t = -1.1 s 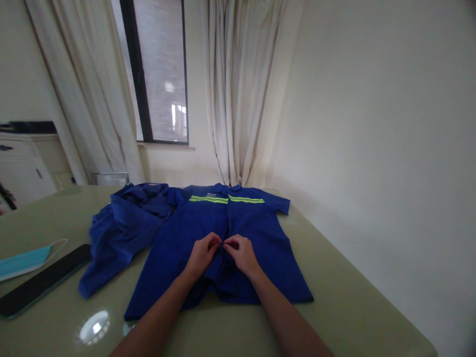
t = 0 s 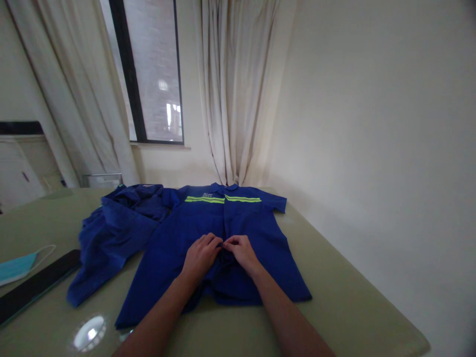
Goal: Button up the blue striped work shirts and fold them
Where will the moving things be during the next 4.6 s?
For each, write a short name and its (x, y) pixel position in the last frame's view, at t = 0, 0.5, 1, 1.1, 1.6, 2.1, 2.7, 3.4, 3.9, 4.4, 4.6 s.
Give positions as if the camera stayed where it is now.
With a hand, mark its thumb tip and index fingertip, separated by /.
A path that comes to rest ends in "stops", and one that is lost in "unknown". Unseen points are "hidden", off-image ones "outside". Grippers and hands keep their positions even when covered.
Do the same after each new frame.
blue striped short-sleeve work shirt: (222, 231) (223, 231) (221, 234) (222, 234) (224, 240) (224, 242) stops
left hand: (218, 246)/(222, 244) (224, 269)/(225, 258) (207, 298)/(214, 287) (202, 303)/(216, 288) (215, 311)/(230, 303) (224, 255)/(224, 267) (223, 237)/(226, 238) stops
right hand: (224, 245)/(223, 247) (234, 234)/(232, 226) (235, 310)/(231, 285) (240, 297)/(236, 297) (230, 266)/(237, 271) (231, 238)/(228, 233) (236, 234)/(233, 232) (232, 238)/(229, 237) stops

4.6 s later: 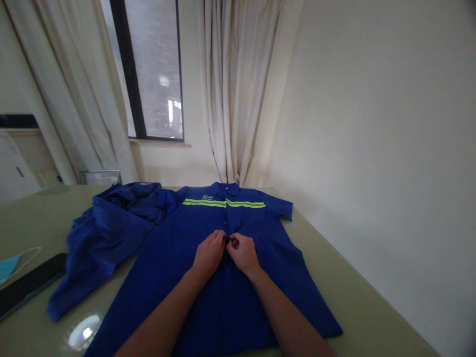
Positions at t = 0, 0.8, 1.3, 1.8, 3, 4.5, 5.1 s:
left hand: (223, 240)/(226, 242) (223, 239)/(226, 241) (225, 239)/(227, 238) (223, 241)/(230, 234) (224, 230)/(224, 229) (222, 228)/(226, 229) (223, 226)/(224, 229)
right hand: (230, 243)/(226, 242) (230, 237)/(225, 240) (230, 241)/(228, 242) (232, 236)/(230, 239) (235, 228)/(234, 232) (228, 230)/(226, 229) (230, 227)/(228, 229)

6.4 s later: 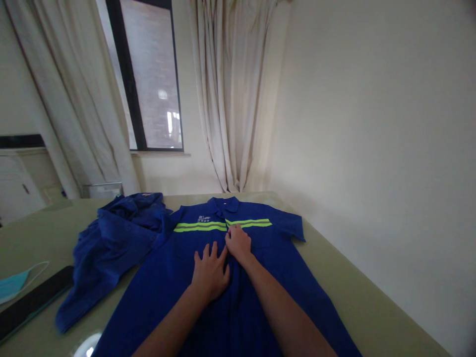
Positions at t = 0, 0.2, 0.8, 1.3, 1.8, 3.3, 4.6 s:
left hand: (226, 264)/(226, 246) (224, 244)/(221, 243) (223, 233)/(225, 233) (222, 234)/(224, 233) (223, 231)/(226, 231) (219, 235)/(221, 226) (222, 236)/(221, 230)
right hand: (227, 234)/(228, 233) (231, 232)/(229, 235) (229, 235)/(226, 232) (228, 234)/(225, 233) (228, 234)/(226, 233) (222, 248)/(218, 236) (236, 233)/(235, 226)

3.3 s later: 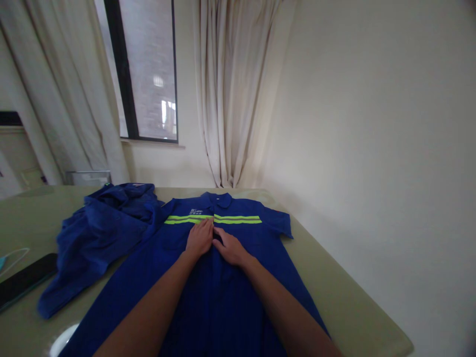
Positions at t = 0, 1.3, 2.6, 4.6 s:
right hand: (214, 241)/(210, 229) (228, 227)/(227, 220) (213, 224)/(213, 216) (280, 229)/(285, 227)

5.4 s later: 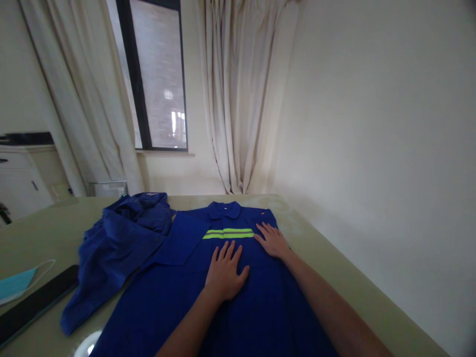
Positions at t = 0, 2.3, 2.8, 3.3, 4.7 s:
blue striped short-sleeve work shirt: (227, 281) (224, 291) (224, 248) (226, 305) (237, 289)
left hand: (249, 265)/(242, 245) (133, 259)/(132, 255) (153, 273)/(147, 257) (150, 274)/(146, 269) unknown
right hand: (254, 232)/(257, 222) (321, 257)/(325, 262) (288, 248)/(290, 240) (296, 254)/(298, 253) (186, 298)/(192, 269)

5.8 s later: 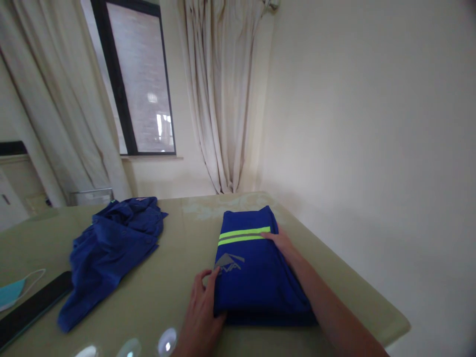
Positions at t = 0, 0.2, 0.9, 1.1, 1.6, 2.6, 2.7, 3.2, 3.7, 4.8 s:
blue striped short-sleeve work shirt: (253, 262) (253, 273) (230, 261) (230, 259) (237, 264) (268, 211) stops
blue striped work shirt: (118, 244) (118, 244) (118, 244) (118, 244) (118, 244) (121, 243) (133, 242) (179, 269) (210, 284) (214, 279)
left hand: (213, 309)/(219, 268) (201, 301)/(216, 267) (187, 274)/(210, 252) (213, 283)/(237, 270) (226, 315)/(249, 305) (142, 261)/(142, 256) (160, 261)/(164, 258) (176, 257)/(181, 253) (154, 254)/(171, 270) (190, 259)/(186, 249)
right hand: (260, 236)/(261, 226) (268, 243)/(269, 234) (247, 238)/(247, 235) (252, 233)/(250, 231) (264, 236)/(267, 226) (257, 225)/(250, 213) (255, 226)/(249, 213) (227, 259)/(224, 242) (266, 236)/(267, 248) (218, 254)/(221, 235)

